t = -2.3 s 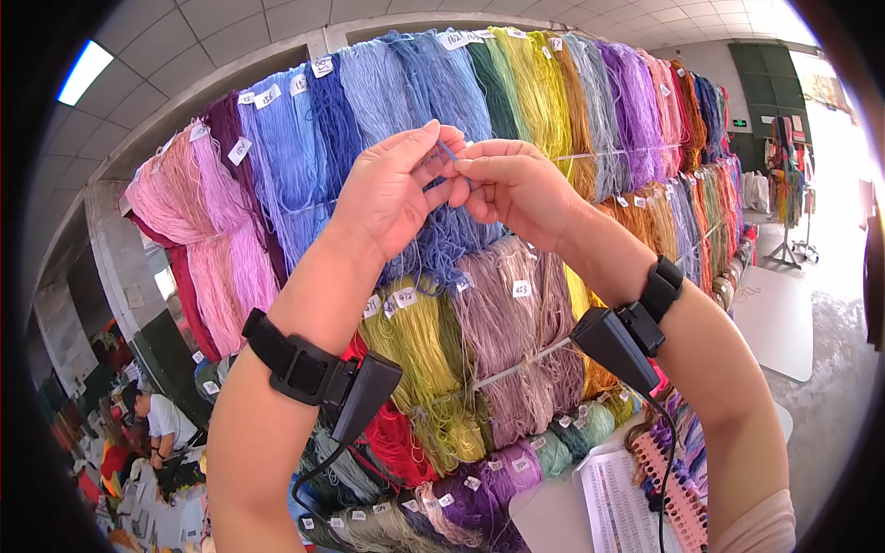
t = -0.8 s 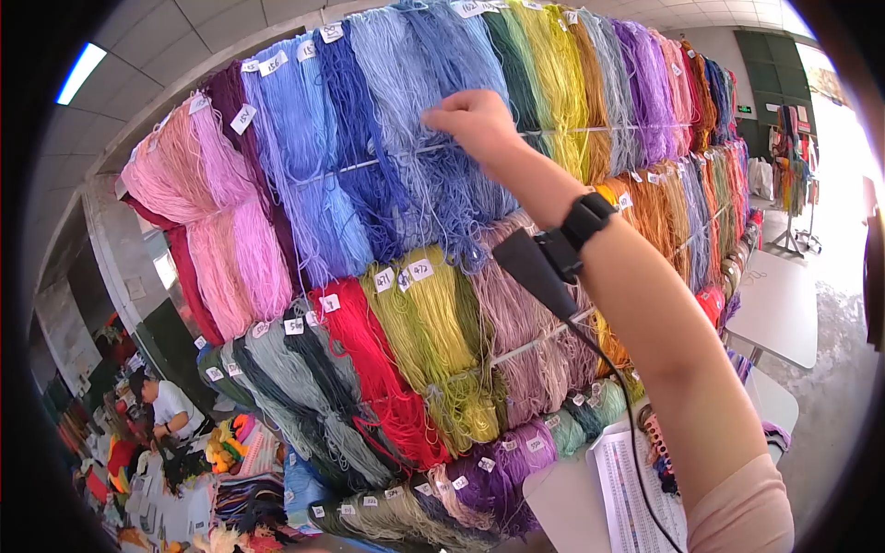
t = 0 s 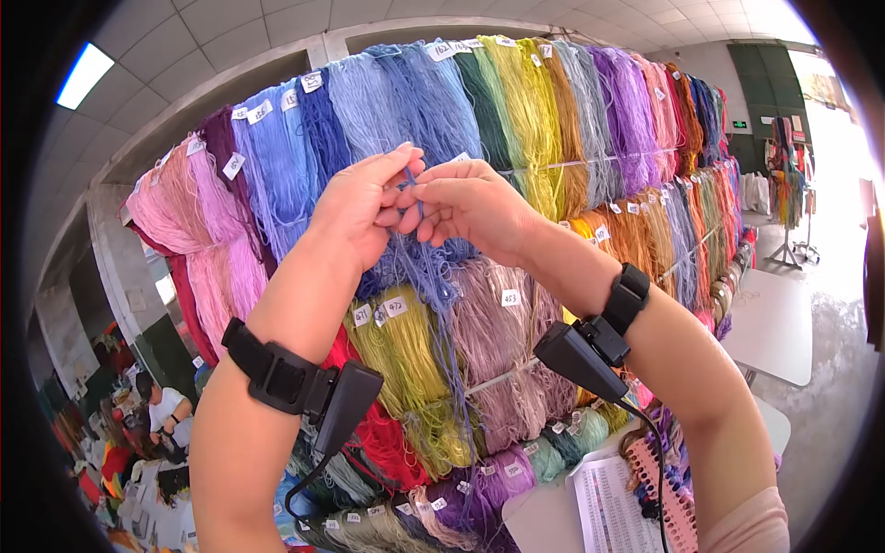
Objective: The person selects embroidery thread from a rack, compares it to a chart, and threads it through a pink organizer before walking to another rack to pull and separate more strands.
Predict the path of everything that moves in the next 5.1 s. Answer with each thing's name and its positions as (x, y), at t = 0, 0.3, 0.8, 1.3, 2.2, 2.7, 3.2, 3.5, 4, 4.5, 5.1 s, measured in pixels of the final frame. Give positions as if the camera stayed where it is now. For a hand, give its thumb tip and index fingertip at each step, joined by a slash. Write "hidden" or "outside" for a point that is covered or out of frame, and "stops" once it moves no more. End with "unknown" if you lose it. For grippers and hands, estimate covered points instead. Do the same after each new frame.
bunch of blue embroidery thread strands: (426, 270) (434, 288) (432, 308) (425, 416) (420, 546) outside outside outside outside outside outside
left hand: (405, 144)/(418, 157) (411, 161)/(416, 175) (389, 228)/(392, 240) unknown
right hand: (417, 186)/(406, 205) (431, 192)/(419, 209) (420, 222)/(409, 226) unknown

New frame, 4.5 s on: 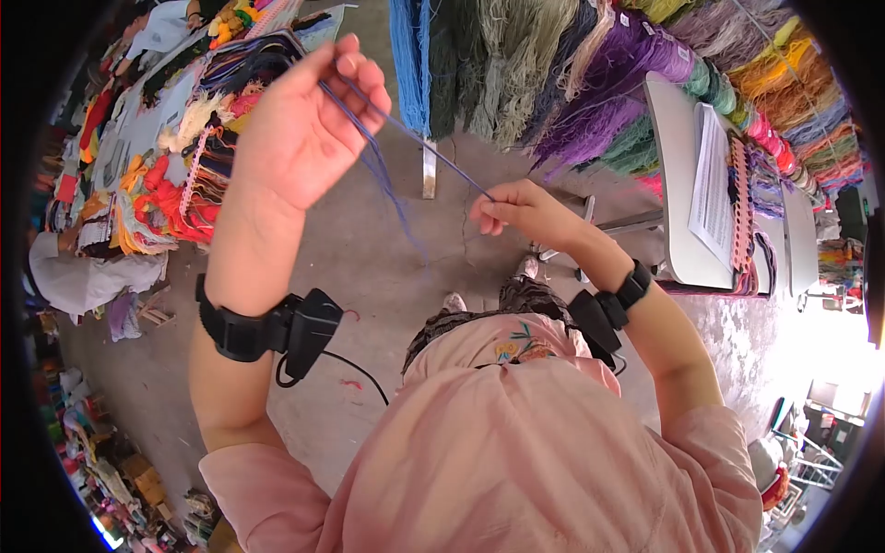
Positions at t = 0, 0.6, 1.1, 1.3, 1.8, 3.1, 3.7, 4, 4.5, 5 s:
bunch of blue embroidery thread strands: (391, 122) (399, 90) (511, 188) (524, 199) (617, 248) (745, 360) (656, 340) (711, 371) (693, 377) (699, 361)
right hand: (483, 208)/(474, 219) (458, 210)/(452, 213) (541, 159)/(525, 143) (539, 212)/(510, 208) (813, 293)/(808, 320) unknown

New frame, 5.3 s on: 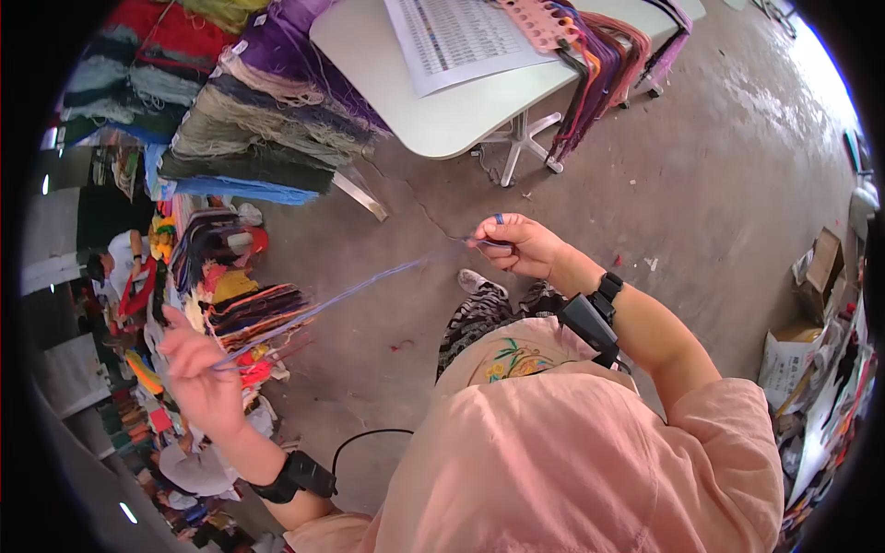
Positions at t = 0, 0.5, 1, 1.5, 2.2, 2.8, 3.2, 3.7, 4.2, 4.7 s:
bunch of blue embroidery thread strands: (353, 290) (362, 307) (522, 218) (496, 230) (490, 221) (403, 212) (384, 206) (394, 215) (445, 210) (426, 277)
left hand: (169, 341)/(167, 304) (226, 337)/(226, 330) (291, 316)/(298, 312) (487, 247)/(514, 251) (442, 202)/(460, 207) (146, 219)/(153, 207) (59, 271)/(58, 254) (59, 278)/(58, 262) (102, 293)/(100, 283) (124, 297)/(123, 299)
right hand: (489, 227)/(482, 233) (490, 234)/(481, 237) (539, 227)/(541, 229) (504, 238)/(501, 254) (525, 243)/(529, 254) (581, 201)/(574, 216) (605, 195)/(596, 209) (639, 211)/(633, 225) (726, 198)/(722, 196) (854, 307)/(850, 299)

